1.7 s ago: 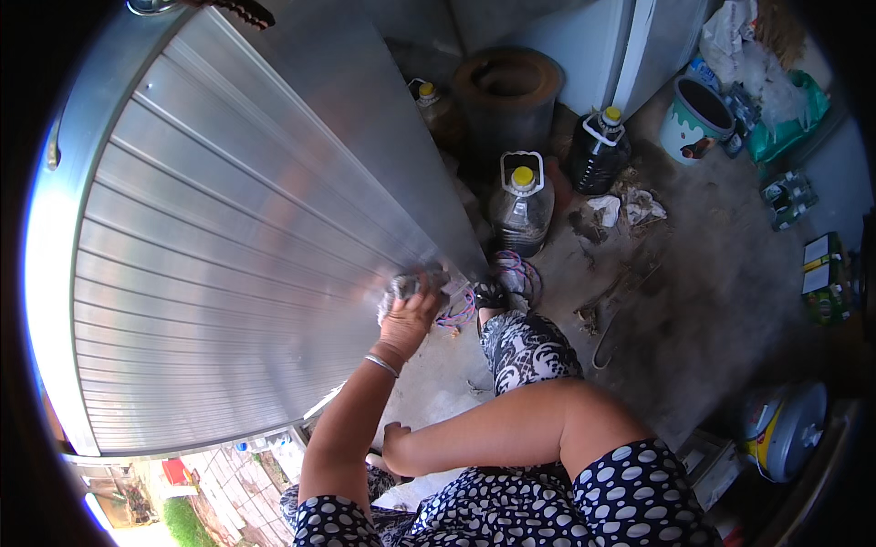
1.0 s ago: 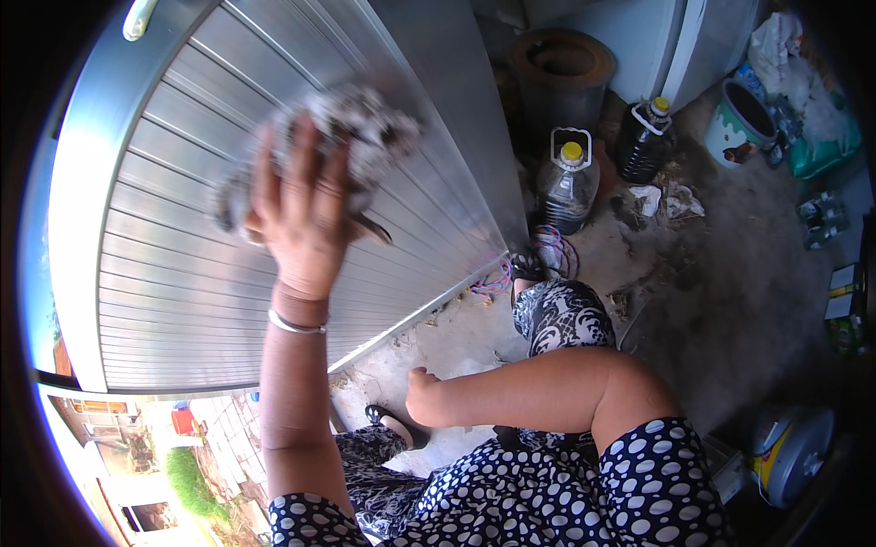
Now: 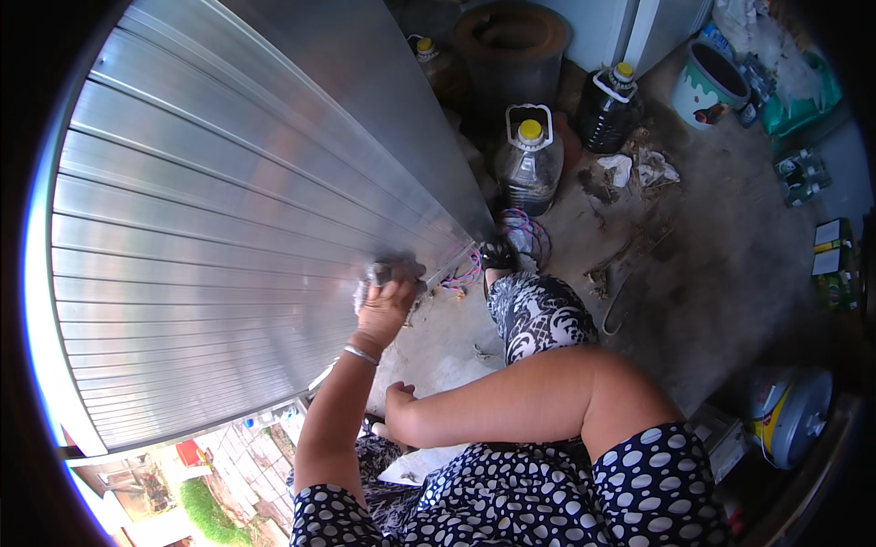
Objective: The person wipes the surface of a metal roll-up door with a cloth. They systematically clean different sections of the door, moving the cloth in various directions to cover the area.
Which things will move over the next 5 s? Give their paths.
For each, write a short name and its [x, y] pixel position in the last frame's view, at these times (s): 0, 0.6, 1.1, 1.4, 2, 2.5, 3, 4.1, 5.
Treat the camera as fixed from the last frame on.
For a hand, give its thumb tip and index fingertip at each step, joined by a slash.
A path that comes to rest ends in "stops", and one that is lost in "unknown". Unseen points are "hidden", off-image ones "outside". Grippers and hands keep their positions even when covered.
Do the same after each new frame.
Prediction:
gray cleaning cloth: [389, 278] [210, 249] [402, 269] [425, 268] [353, 307] [99, 320] [322, 323] [89, 334] [339, 332]
left hand: [403, 301]/[413, 284] [245, 262]/[207, 247] [412, 288]/[428, 266] [436, 290]/[448, 273] [364, 327]/[374, 309] [138, 320]/[92, 340] [335, 338]/[350, 320] [116, 351]/[75, 359] [352, 347]/[362, 330]
right hand: [423, 434]/[412, 413] [427, 426]/[414, 408] [430, 439]/[415, 419] [423, 453]/[415, 434] [420, 433]/[409, 414] [428, 429]/[412, 409] [442, 428]/[429, 416] [442, 414]/[428, 403] [447, 439]/[440, 428]

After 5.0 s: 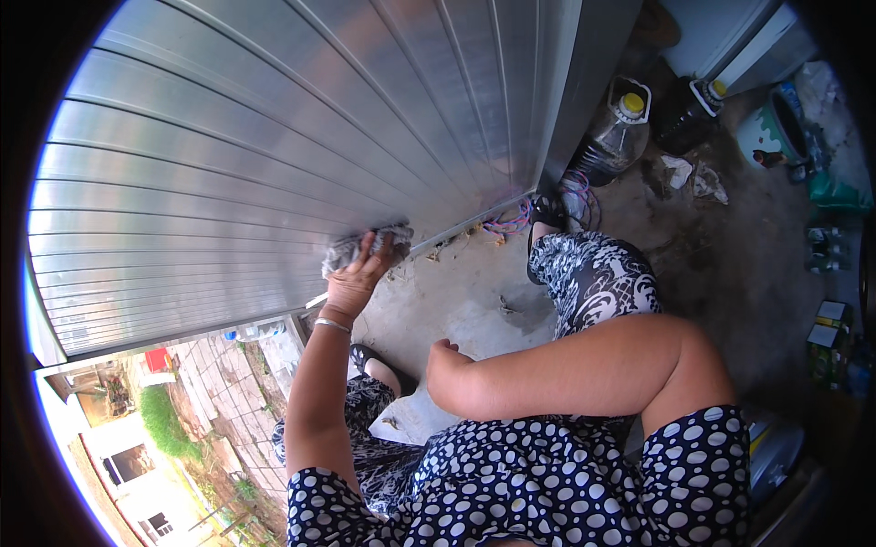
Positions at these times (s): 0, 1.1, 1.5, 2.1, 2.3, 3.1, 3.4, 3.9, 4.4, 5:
gray cleaning cloth: [364, 249] [125, 225] [307, 259] [406, 251] [391, 241] [344, 241] [405, 251] [402, 255] [203, 257] [358, 268]
left hand: [374, 268]/[391, 252] [156, 222]/[94, 272] [304, 250]/[302, 238] [386, 254]/[393, 242] [363, 250]/[374, 234] [321, 240]/[329, 225] [399, 247]/[402, 238] [390, 254]/[392, 245] [178, 272]/[183, 250] [355, 263]/[347, 260]
right hand: [465, 392]/[456, 378] [466, 368]/[450, 353] [464, 374]/[454, 359] [452, 380]/[446, 365] [461, 374]/[453, 361] [474, 346]/[463, 337] [481, 356]/[472, 349] [483, 357]/[470, 348] [476, 339]/[470, 334] [481, 363]/[464, 352]

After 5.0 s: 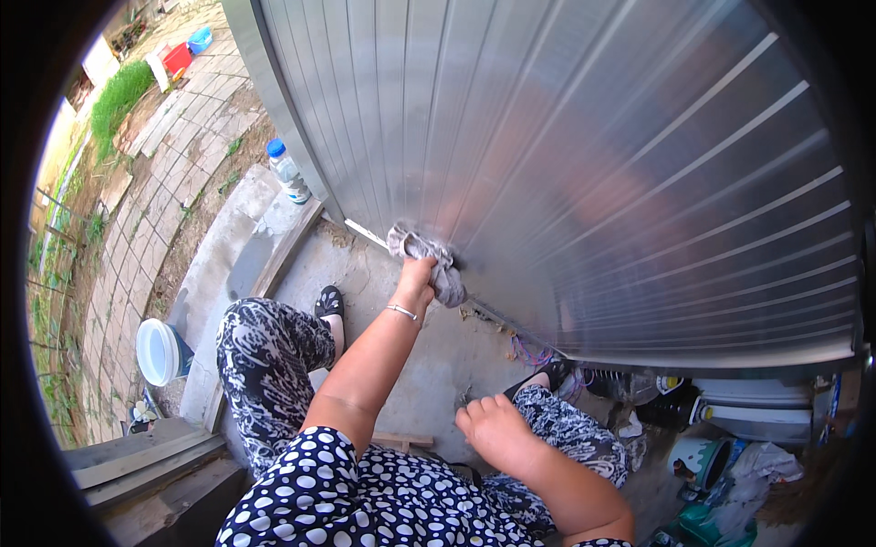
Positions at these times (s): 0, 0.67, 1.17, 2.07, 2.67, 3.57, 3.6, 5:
gray cleaning cloth: [430, 261] [425, 266] [432, 112] [406, 265] [376, 195] [374, 231] [372, 233] [333, 163]
left hand: [434, 257]/[428, 245] [424, 253]/[426, 249] [406, 71]/[401, 62] [403, 255]/[401, 249] [368, 172]/[360, 161] [370, 215]/[359, 205] [370, 219]/[359, 210] [329, 154]/[315, 138]

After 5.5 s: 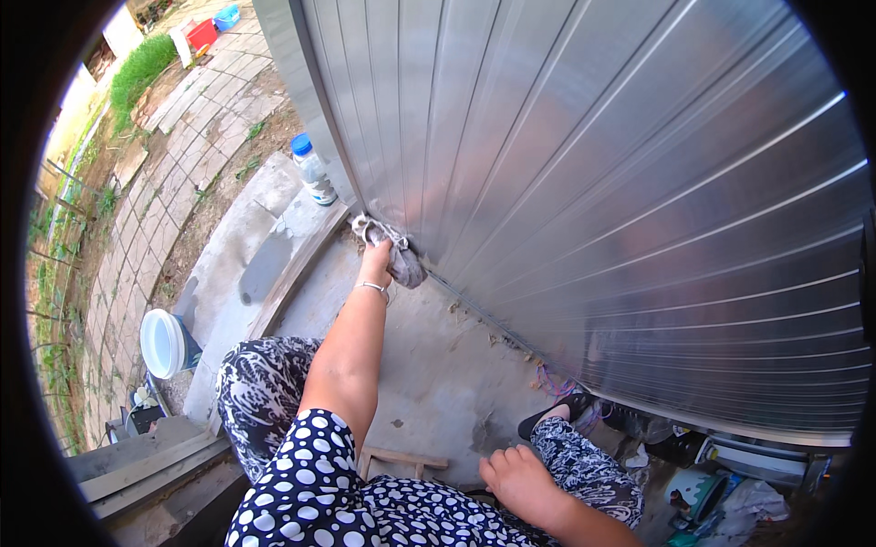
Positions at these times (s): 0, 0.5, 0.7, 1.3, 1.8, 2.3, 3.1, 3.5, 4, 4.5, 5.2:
gray cleaning cloth: [391, 249] [412, 246] [394, 195] [387, 180] [410, 265] [374, 197] [352, 107] [398, 243] [423, 272] [458, 27] [423, 255]
left hand: [389, 238]/[386, 230] [406, 228]/[401, 218] [392, 175]/[383, 160] [379, 167]/[368, 148] [405, 251]/[409, 249] [371, 180]/[350, 169] [358, 97]/[323, 68] [393, 221]/[390, 215] [411, 250]/[412, 248] outside [432, 245]/[410, 229]
right hand: [497, 477]/[492, 465] [498, 473]/[500, 458] [504, 460]/[501, 453] [493, 471]/[495, 456] [496, 477]/[491, 463] [498, 468]/[493, 460] [495, 457]/[492, 446] [496, 470]/[494, 461] [503, 469]/[499, 460] [507, 454]/[503, 448] [503, 468]/[502, 456]

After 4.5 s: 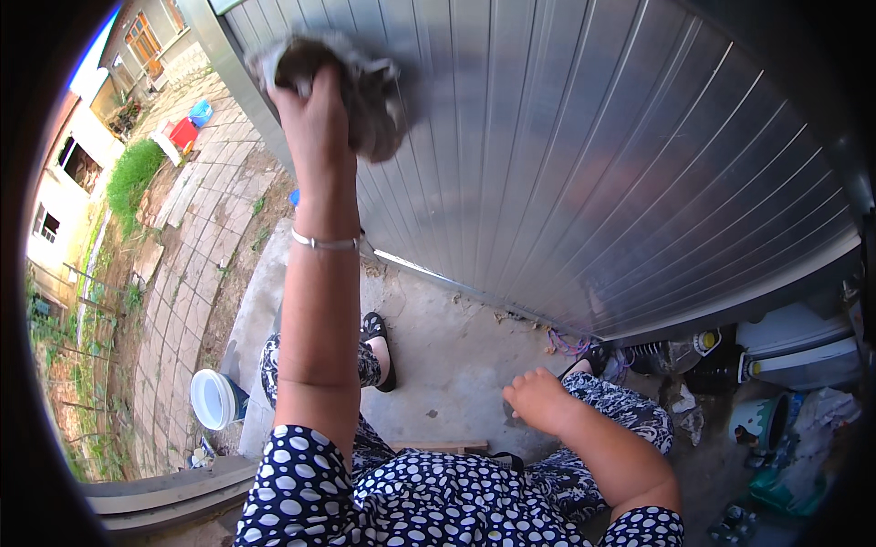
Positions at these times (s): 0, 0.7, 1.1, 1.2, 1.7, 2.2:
gray cleaning cloth: [342, 90] [411, 257] [438, 287] [438, 284] [403, 171] [400, 183]
left hand: [329, 66]/[316, 54] [415, 245]/[397, 240] [431, 276]/[432, 274] [429, 272]/[431, 270] [372, 149]/[368, 139] [405, 175]/[378, 162]

